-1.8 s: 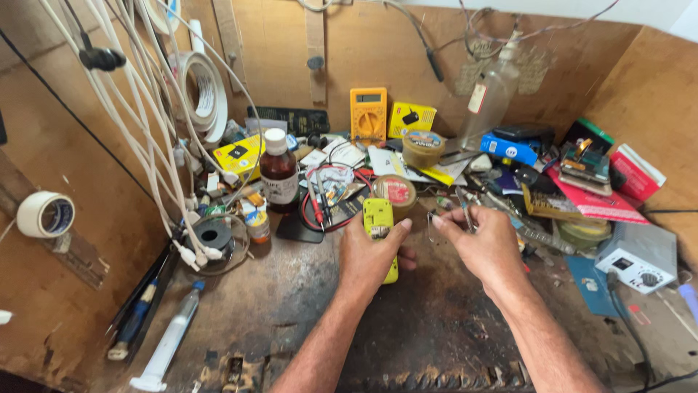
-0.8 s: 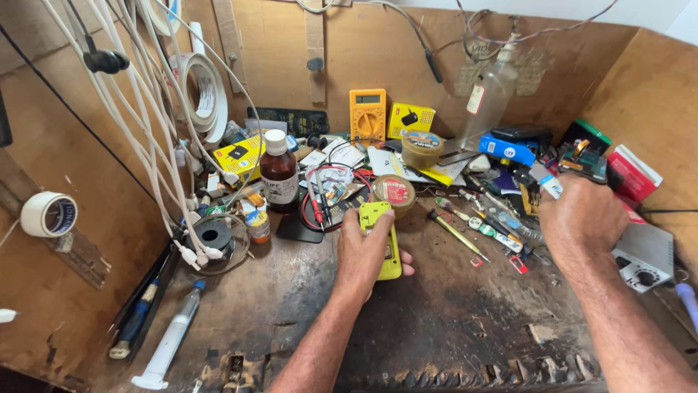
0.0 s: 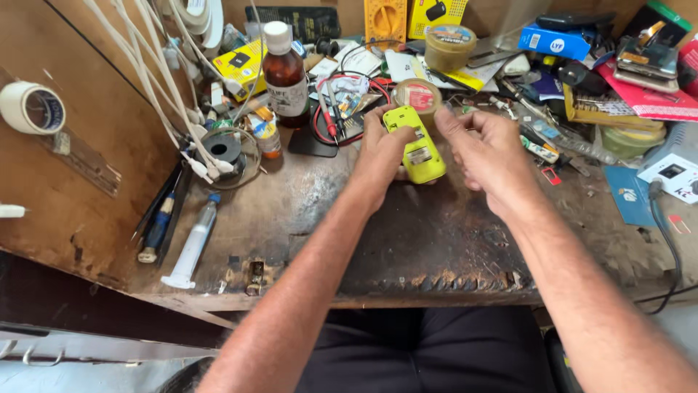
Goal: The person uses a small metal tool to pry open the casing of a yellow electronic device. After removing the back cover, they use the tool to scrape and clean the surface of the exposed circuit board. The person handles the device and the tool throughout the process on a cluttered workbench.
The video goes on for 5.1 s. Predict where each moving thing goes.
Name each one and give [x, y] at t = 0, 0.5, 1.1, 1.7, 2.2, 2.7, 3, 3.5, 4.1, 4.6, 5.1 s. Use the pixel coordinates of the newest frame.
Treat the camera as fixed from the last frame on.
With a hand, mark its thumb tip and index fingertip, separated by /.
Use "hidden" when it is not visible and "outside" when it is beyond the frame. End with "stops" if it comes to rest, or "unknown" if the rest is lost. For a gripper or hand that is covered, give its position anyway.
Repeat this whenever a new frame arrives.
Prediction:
yellow mobile phone: [414, 144] [421, 132] [418, 141] [414, 138] [395, 127] [406, 128] stops
small metal pry tool: [537, 95] [449, 129] [461, 125] [450, 134] [458, 134] [446, 138] [445, 139] [447, 142] [448, 144] [449, 145] [439, 137]
left hand: [412, 128]/[398, 102] [415, 140]/[407, 93] [418, 131]/[409, 102] [413, 125]/[404, 103] [373, 93]/[407, 92] [403, 106]/[395, 88] [411, 109]/[390, 84] [407, 100]/[396, 86] stops
right hand: [447, 112]/[446, 134] [451, 119]/[450, 128] [456, 122]/[459, 114] [439, 129]/[444, 116] [447, 128]/[454, 120] [435, 135]/[439, 124] [431, 137]/[434, 121] [430, 138]/[435, 120] [424, 145]/[423, 129] [430, 137]/[432, 123] [427, 136]/[429, 127]

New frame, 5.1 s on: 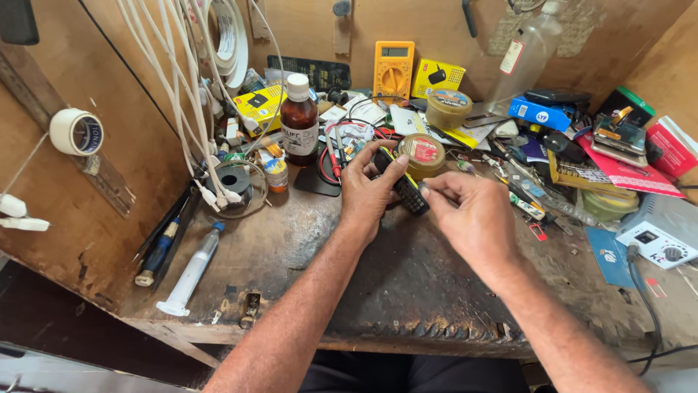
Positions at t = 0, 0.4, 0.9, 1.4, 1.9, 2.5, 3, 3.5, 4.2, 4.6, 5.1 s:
small metal pry tool: [435, 193] [434, 191] [433, 191] [436, 192] [439, 192] [437, 185] [436, 187] [432, 186] [429, 181] stops
right hand: [424, 192]/[426, 184] [427, 192]/[428, 187] [425, 192]/[425, 189] [424, 196]/[425, 186] [431, 184]/[432, 179] [421, 183]/[424, 170] [420, 184]/[425, 170] [420, 182]/[423, 171] [421, 179]/[421, 179] [417, 179]/[417, 170] [418, 177]/[419, 174]

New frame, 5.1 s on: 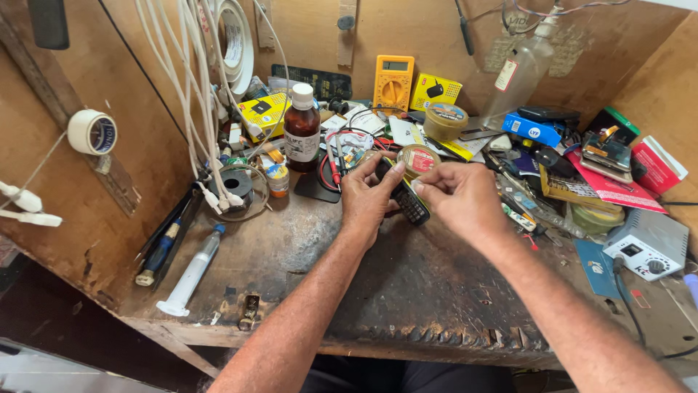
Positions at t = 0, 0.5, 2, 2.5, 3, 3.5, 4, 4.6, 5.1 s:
yellow mobile phone: [405, 191] [399, 189] [397, 194] [396, 192] [393, 191] [388, 191] stops
small metal pry tool: [426, 189] hidden [441, 200] [443, 193] [441, 195] [433, 203] [428, 211] [418, 205] [414, 204]
left hand: [402, 165]/[399, 158] [401, 166]/[396, 156] [379, 154]/[407, 147] [377, 156]/[405, 147] [369, 155]/[398, 149] [384, 154]/[382, 151] stops
right hand: [417, 186]/[418, 184] [415, 193]/[418, 185] [428, 193]/[431, 187] [433, 185]/[438, 181] [432, 197]/[435, 178] [423, 200]/[425, 185] [417, 210]/[420, 192] [405, 204]/[403, 193] [407, 206]/[403, 201]

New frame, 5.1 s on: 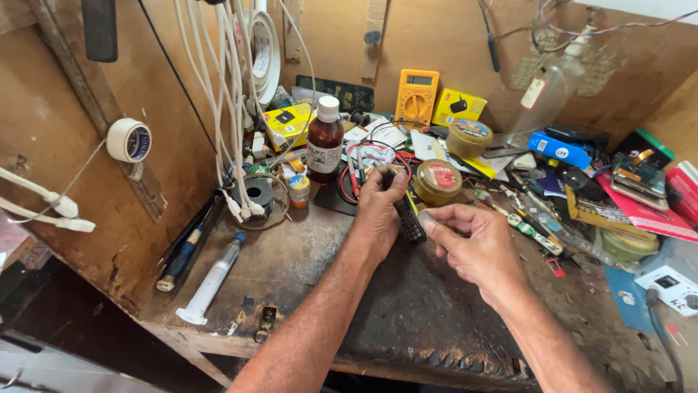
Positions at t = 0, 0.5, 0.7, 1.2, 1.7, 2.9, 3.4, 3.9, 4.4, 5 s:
small metal pry tool: [434, 223] [436, 221] [437, 221] [423, 198] [425, 201] hidden hidden [433, 210] [418, 185] [419, 196]
left hand: [402, 171]/[398, 169] [400, 173]/[396, 169] [399, 171]/[396, 168] [388, 166]/[400, 169] [389, 167]/[400, 169] [391, 168]/[399, 166] [395, 168]/[401, 168] [393, 168]/[404, 168] [389, 170]/[403, 170] [388, 172]/[402, 172]
right hand: [427, 224]/[423, 219] [425, 227]/[424, 210] [428, 220]/[429, 206] [420, 199]/[425, 195] [420, 200]/[424, 192] [415, 200]/[416, 188] [415, 206]/[414, 188] [421, 197]/[422, 199] [415, 184]/[422, 175] [411, 186]/[414, 186]

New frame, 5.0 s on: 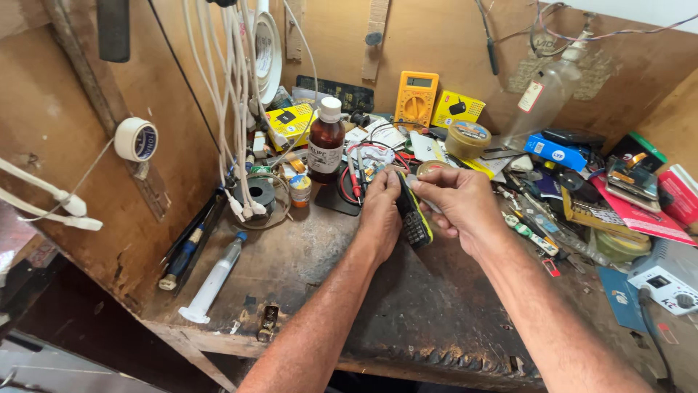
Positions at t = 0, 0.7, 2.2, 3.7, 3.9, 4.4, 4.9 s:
yellow mobile phone: [411, 211] [416, 207] [413, 197] [416, 196] [419, 195] [418, 196] [413, 195]
small metal pry tool: [424, 196] [452, 224] [466, 225] hidden [465, 226] [459, 216] [456, 212]
left hand: [393, 172]/[407, 172] [406, 164]/[406, 167] [419, 177]/[408, 170] [429, 181]/[404, 162] [431, 183]/[407, 161] [430, 184]/[406, 160] [416, 173]/[403, 166]
right hand: [417, 187]/[419, 186] [430, 226]/[442, 218] [454, 217]/[460, 203] [446, 219]/[446, 206] [451, 216]/[453, 202] [448, 212]/[451, 201] [442, 218]/[442, 206]

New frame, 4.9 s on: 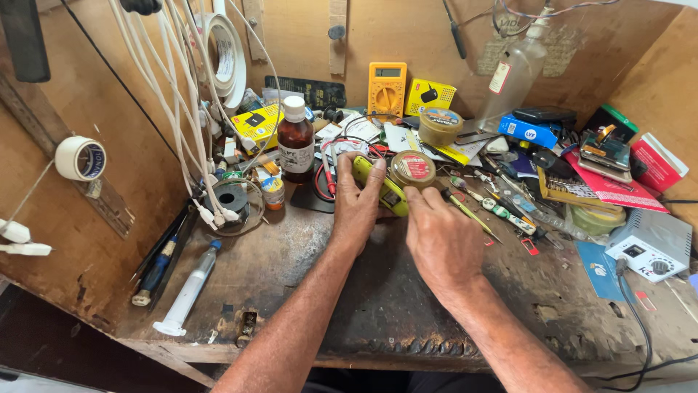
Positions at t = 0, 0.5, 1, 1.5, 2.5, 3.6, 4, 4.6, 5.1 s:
small metal pry tool: [424, 198] [421, 195] hidden hidden [415, 190] [416, 190] [416, 191] [425, 201] [412, 186]
left hand: [382, 163]/[369, 157] [380, 163]/[369, 159] [378, 161]/[366, 155] [379, 162]/[369, 158] [385, 163]/[374, 160] [388, 163]/[374, 157] [389, 165]/[379, 159] [407, 201]/[383, 151] [409, 207]/[385, 151]
right hand: [410, 206]/[409, 193] [411, 192]/[412, 183] [406, 191]/[405, 181] [408, 199]/[408, 186] [404, 191]/[408, 175] [406, 195]/[402, 181] [409, 190]/[410, 183] [409, 190]/[408, 193] [407, 188]/[412, 181]

